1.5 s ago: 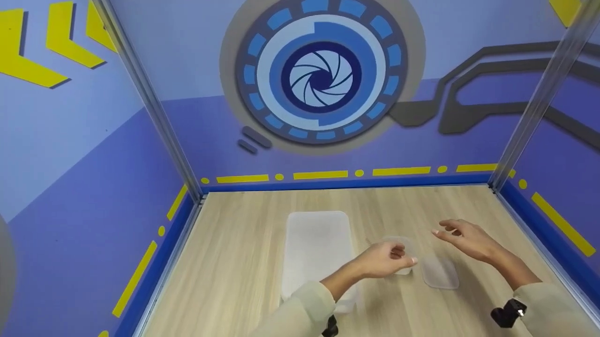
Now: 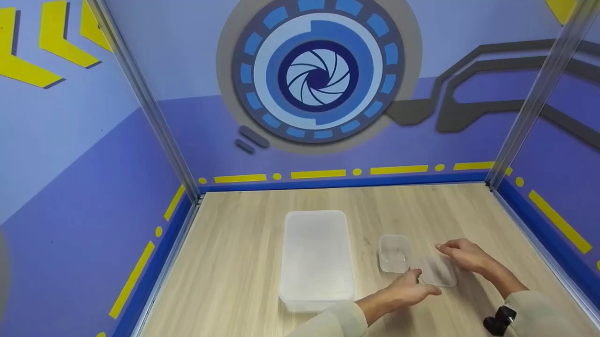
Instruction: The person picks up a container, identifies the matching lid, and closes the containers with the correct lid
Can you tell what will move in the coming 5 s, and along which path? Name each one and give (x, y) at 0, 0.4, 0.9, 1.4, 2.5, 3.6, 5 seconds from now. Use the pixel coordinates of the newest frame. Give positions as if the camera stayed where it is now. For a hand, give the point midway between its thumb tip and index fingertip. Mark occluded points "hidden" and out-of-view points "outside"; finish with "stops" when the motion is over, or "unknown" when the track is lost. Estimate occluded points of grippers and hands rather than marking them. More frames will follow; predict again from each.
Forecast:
small translucent plastic lid: (437, 271) (437, 271) (437, 271) (440, 272) (441, 250) (417, 225) (396, 221)
left hand: (433, 284) (431, 287) (433, 284) (433, 281) (433, 260) (405, 230) (384, 220)
right hand: (442, 248) (440, 256) (443, 259) (448, 254) (450, 234) (437, 218) (411, 224)

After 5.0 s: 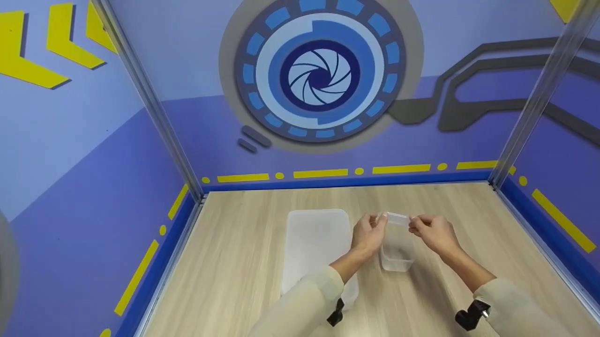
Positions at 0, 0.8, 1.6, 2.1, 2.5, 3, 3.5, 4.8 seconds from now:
small translucent plastic lid: (397, 220) (392, 222) (393, 228) (395, 232) (398, 238) (398, 243) stops
left hand: (385, 219) (379, 227) (381, 234) (381, 233) (383, 236) (382, 240) (383, 242) (383, 245)
right hand: (413, 222) (410, 223) (413, 230) (415, 233) (417, 239) (416, 243) (418, 246) (416, 249)

